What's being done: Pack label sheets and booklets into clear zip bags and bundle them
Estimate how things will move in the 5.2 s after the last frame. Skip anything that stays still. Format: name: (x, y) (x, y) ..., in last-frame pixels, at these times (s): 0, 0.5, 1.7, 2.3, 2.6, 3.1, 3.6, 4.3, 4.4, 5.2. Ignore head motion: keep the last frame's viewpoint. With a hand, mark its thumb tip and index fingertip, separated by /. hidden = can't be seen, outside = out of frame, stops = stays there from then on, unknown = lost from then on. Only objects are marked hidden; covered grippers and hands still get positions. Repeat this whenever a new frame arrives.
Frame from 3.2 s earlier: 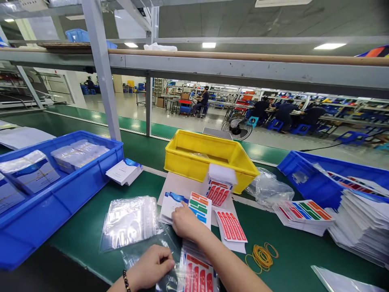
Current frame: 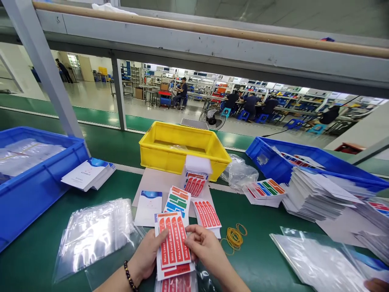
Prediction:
white and blue booklet: (159, 255) (193, 224) (194, 249) hidden hidden hidden hidden hidden hidden hidden
multicolour label sheet: (175, 268) (184, 230) (183, 218) (179, 258) (179, 261) (180, 267) (180, 264) hidden hidden hidden
red label sheet: (173, 240) (194, 220) (182, 241) (180, 287) (181, 288) outside (178, 287) stops
clear zip bag: (198, 277) (179, 272) (183, 281) (183, 275) (183, 278) (183, 282) (188, 286) (172, 289) stops
clear zip bag: (112, 260) (112, 260) (112, 260) (112, 260) (112, 260) (112, 260) (128, 257) (148, 276) (146, 275) (154, 264)
left hand: (170, 228)/(178, 233) (178, 255)/(181, 254) (177, 246)/(178, 255) (177, 245)/(172, 245) (177, 245)/(171, 251) (175, 251)/(176, 250) (124, 270)/(121, 278) (157, 263)/(148, 283) (156, 250)/(152, 274) (158, 251)/(149, 269)
right hand: (183, 236)/(185, 232) (204, 215)/(203, 213) (190, 228)/(189, 216) (187, 250)/(181, 242) (185, 248)/(185, 252) (182, 252)/(183, 258) (185, 237)/(184, 246) (163, 262)/(150, 251) (162, 267)/(149, 254) (159, 270)/(159, 248)

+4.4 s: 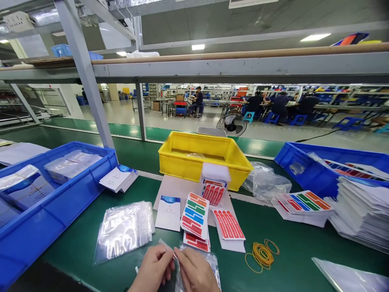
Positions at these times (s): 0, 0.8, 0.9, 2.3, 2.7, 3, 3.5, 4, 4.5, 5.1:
clear zip bag: (167, 268) (175, 259) (171, 263) (174, 281) (188, 276) (200, 272) (220, 265) (223, 270) (219, 269) (200, 266)
white and blue booklet: (168, 213) (168, 213) (168, 213) (160, 248) (173, 260) (207, 272) (180, 248) (178, 250) (177, 251) (205, 235)
multicolour label sheet: (195, 215) (195, 215) (195, 215) (195, 215) (195, 218) (196, 216) (196, 247) (193, 245) (185, 243) (211, 207)
red label sheet: (229, 225) (229, 225) (229, 225) (229, 225) (229, 225) (229, 225) (229, 225) (227, 221) (198, 228) (207, 226)
left hand: (176, 247)/(173, 269) (178, 249)/(170, 264) (174, 245)/(170, 261) (153, 237)/(163, 246) (165, 263)/(179, 262) (192, 283)/(202, 288) (190, 224)/(200, 238) (192, 227)/(194, 234) (184, 218)/(194, 230) (198, 250)/(198, 248)
right hand: (182, 265)/(170, 251) (179, 266)/(179, 246) (185, 262)/(177, 258) (173, 241)/(169, 239) (206, 205)/(207, 205) (208, 197)/(210, 203) (213, 216)/(213, 225) (235, 222)/(239, 229) (210, 230)/(212, 231) (218, 220)/(216, 216)

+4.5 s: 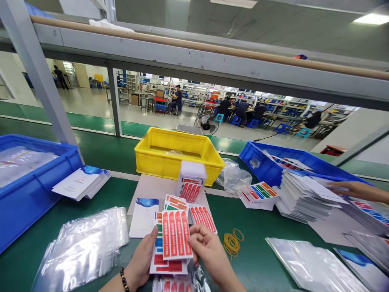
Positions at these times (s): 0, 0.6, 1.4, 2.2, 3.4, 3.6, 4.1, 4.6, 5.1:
clear zip bag: (198, 278) (177, 279) (178, 288) (179, 281) (172, 284) stops
white and blue booklet: (153, 261) (183, 237) (193, 252) hidden hidden hidden hidden hidden hidden
multicolour label sheet: (162, 253) (189, 208) (179, 220) (177, 266) (179, 276) (179, 276) hidden hidden hidden
red label sheet: (176, 234) (186, 232) (183, 244) (188, 282) outside stops
clear zip bag: hidden hidden hidden (94, 242) (88, 245) (85, 251) (140, 275) (142, 276) (143, 277)
left hand: (161, 225)/(172, 235) (175, 258)/(176, 256) (172, 251)/(170, 261) (175, 250)/(165, 256) (91, 266)/(76, 282) (90, 265)/(79, 284) (158, 264)/(149, 284) (162, 264)/(152, 287) (157, 262)/(147, 277)
right hand: (188, 234)/(190, 233) (196, 222)/(194, 216) (187, 231)/(185, 220) (184, 256)/(183, 257) (192, 232)/(191, 242) (186, 236)/(185, 247) (161, 282)/(148, 257) (165, 271)/(163, 285) (161, 280)/(161, 268)

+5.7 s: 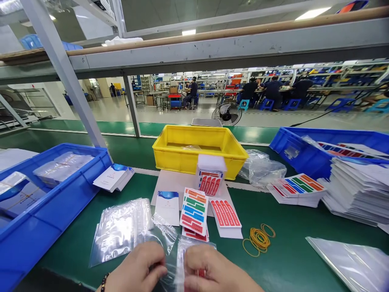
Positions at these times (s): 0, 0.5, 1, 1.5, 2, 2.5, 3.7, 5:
clear zip bag: (167, 264) (155, 274) (154, 278) (187, 272) (223, 267) (217, 260) (211, 239) (199, 257)
white and blue booklet: (167, 208) (165, 207) (142, 248) (191, 263) (197, 248) (209, 251) (185, 210) (229, 210)
multicolour label sheet: (194, 211) (194, 211) (194, 211) (194, 209) (214, 200) (191, 247) (182, 263) (206, 206)
red label sheet: (226, 213) (226, 213) (226, 213) (226, 213) (226, 213) (219, 209) (187, 234) (215, 205)
left hand: (163, 268)/(163, 276) (152, 267)/(146, 283) (134, 228)/(157, 242) (187, 271)/(202, 265) (194, 234)/(203, 243) (191, 226)/(195, 233) (189, 225)/(194, 227) (193, 245)/(194, 253)
right hand: (184, 282)/(189, 285) (171, 230)/(166, 219) (162, 259)/(153, 251) (205, 195)/(207, 200) (226, 188)/(220, 195) (218, 214)/(225, 214) (189, 257)/(188, 260) (228, 206)/(225, 202)

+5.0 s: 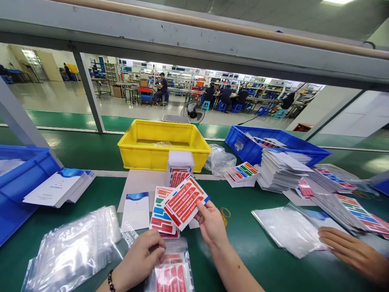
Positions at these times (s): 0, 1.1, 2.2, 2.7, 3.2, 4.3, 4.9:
clear zip bag: (170, 261) (167, 267) (171, 273) (170, 291) stops
multicolour label sheet: (176, 204) hidden (166, 258) (168, 259) hidden hidden hidden
red label sheet: (185, 202) (167, 274) (172, 283) outside stops
clear zip bag: (122, 247) (122, 247) (122, 247) (117, 261) (127, 275) (133, 276) outside
left hand: (165, 249)/(165, 258) (164, 236)/(165, 243) (145, 245)/(143, 257) (115, 273)/(111, 290) unknown
right hand: (196, 201)/(194, 197) (174, 246)/(170, 247) (174, 248)/(173, 255) (169, 236)/(167, 243) (146, 261)/(139, 256) (150, 277)/(146, 272) (142, 275)/(143, 278)

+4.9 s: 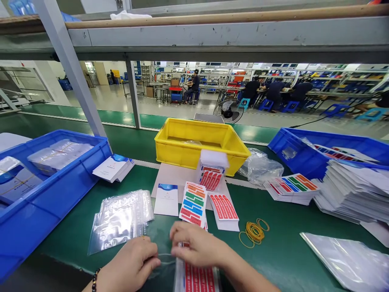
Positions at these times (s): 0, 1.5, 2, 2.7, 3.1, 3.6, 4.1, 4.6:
clear zip bag: (163, 264) hidden (229, 263) (221, 249) (224, 241) (222, 233) (213, 221) hidden
white and blue booklet: (167, 200) (181, 253) (196, 246) (197, 258) (196, 251) (178, 219) (175, 218) (179, 233)
multicolour label sheet: (193, 204) (194, 204) (223, 220) (193, 236) (189, 226) (184, 250) (189, 255) (196, 267)
red label sheet: (224, 207) (224, 207) (222, 205) (221, 202) (223, 205) (192, 224) (192, 224) (196, 238)
left hand: (157, 260)/(152, 273) (178, 258)/(191, 248) (194, 217)/(208, 228) (195, 222)/(197, 228) (189, 214)/(192, 220) (187, 212)/(198, 219) (191, 218)/(196, 215) (197, 230)/(200, 224)
right hand: (175, 248)/(175, 251) (206, 190)/(206, 193) (225, 195)/(227, 198) (221, 207)/(223, 212) (233, 207)/(226, 204) (190, 243)/(181, 239) (195, 245)/(188, 243) (207, 216)/(203, 214)

